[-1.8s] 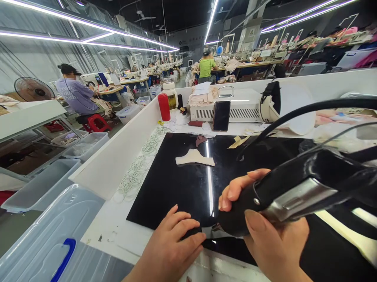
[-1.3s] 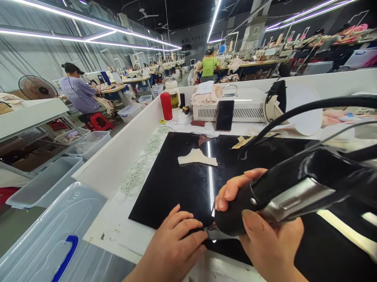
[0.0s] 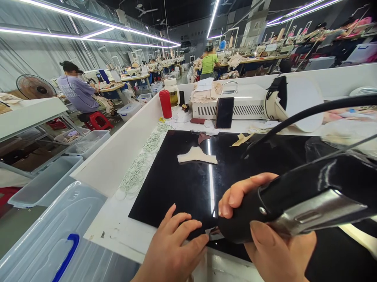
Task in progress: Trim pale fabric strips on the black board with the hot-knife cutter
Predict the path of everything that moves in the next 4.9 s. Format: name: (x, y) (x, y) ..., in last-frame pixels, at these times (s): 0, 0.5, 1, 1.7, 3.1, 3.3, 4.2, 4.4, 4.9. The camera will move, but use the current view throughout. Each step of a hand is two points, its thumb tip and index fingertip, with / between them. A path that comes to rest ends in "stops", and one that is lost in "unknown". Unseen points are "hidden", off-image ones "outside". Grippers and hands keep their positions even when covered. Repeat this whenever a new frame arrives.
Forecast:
black hot-knife cutter: (300, 197) (298, 196) (296, 201) (341, 184) (321, 188) (319, 191) (320, 209) (325, 204) outside
translucent pale fabric piece: (212, 234) (215, 237) (210, 233) (229, 228) (229, 228) (228, 229) (218, 237) (218, 228) (222, 207)
left hand: (204, 242)/(208, 237) (202, 241)/(210, 239) (202, 239)/(206, 235) (209, 224)/(218, 214) (228, 257)/(235, 209) (228, 262)/(234, 209) (223, 254)/(237, 216) (225, 255)/(232, 216) (197, 190)/(201, 194)
right hand: (251, 210)/(254, 184) (242, 202)/(251, 181) (244, 211)/(252, 188) (293, 185)/(299, 165) (272, 192)/(280, 171) (274, 196)/(278, 173) (256, 210)/(262, 188) (266, 209)/(272, 184) (320, 188)/(329, 170)

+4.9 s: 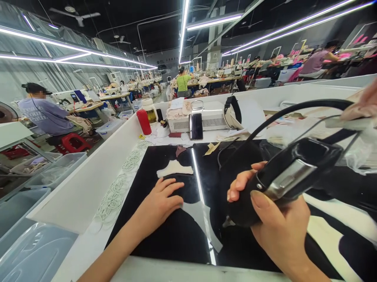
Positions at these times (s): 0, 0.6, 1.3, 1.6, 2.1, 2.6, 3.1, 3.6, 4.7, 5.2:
black hot-knife cutter: (283, 179) (252, 172) (258, 180) (268, 185) (265, 190) (275, 195) (289, 172) (286, 195) (275, 188) (282, 198)
translucent pale fabric piece: (201, 218) (206, 224) (206, 225) (207, 227) (207, 228) (207, 227) (216, 233) (216, 235) (215, 223) (216, 224)
left hand: (178, 204)/(182, 208) (221, 255)/(213, 213) (221, 258)/(213, 212) (220, 256)/(215, 210) (220, 255)/(214, 211) (220, 256)/(214, 214) (206, 228)/(211, 228) (215, 244)/(219, 237) (220, 265)/(222, 234) (222, 271)/(223, 234)
right hand: (250, 186)/(256, 171) (228, 180)/(236, 166) (229, 189)/(236, 174) (233, 193)/(240, 176) (236, 200)/(241, 181) (239, 204)/(245, 184) (256, 179)/(267, 165) (251, 207)/(253, 183) (240, 194)/(247, 177) (246, 209)/(246, 187)

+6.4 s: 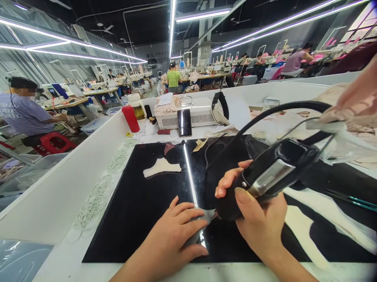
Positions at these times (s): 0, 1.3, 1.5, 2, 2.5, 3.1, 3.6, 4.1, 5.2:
black hot-knife cutter: (265, 176) (270, 170) (274, 168) (258, 146) (269, 161) stops
translucent pale fabric piece: (201, 222) (204, 219) (202, 222) (200, 212) (189, 218) (168, 202) (161, 170) (164, 168) hidden
left hand: (205, 254)/(210, 225) (201, 252)/(208, 227) (195, 232)/(202, 217) (188, 214)/(192, 211) (188, 209)/(187, 210) (168, 200)/(166, 185) (156, 170)/(154, 161) (158, 167)/(161, 156) (209, 213)/(212, 204)
right hand: (234, 184)/(242, 170) (245, 173)/(254, 161) (247, 170)/(258, 157) (252, 165)/(269, 143) (194, 206)/(188, 195) (178, 194)/(178, 201) (169, 170)/(168, 174) (170, 166)/(168, 169) unknown

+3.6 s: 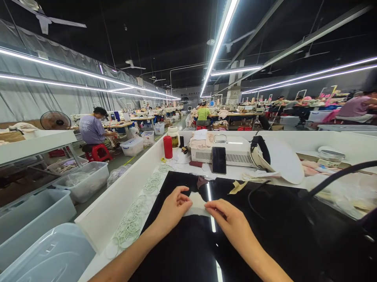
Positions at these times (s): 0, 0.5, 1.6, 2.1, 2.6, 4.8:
left hand: (192, 203)/(190, 191) (191, 199)/(194, 188) outside/(259, 274) unknown
right hand: (208, 206)/(205, 211) (203, 201)/(200, 204) unknown

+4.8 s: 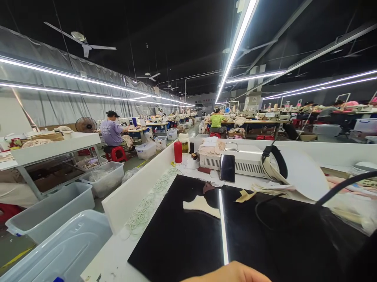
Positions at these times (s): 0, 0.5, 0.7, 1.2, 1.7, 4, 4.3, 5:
translucent pale fabric piece: hidden hidden outside outside outside (233, 279) (230, 275) (230, 279)

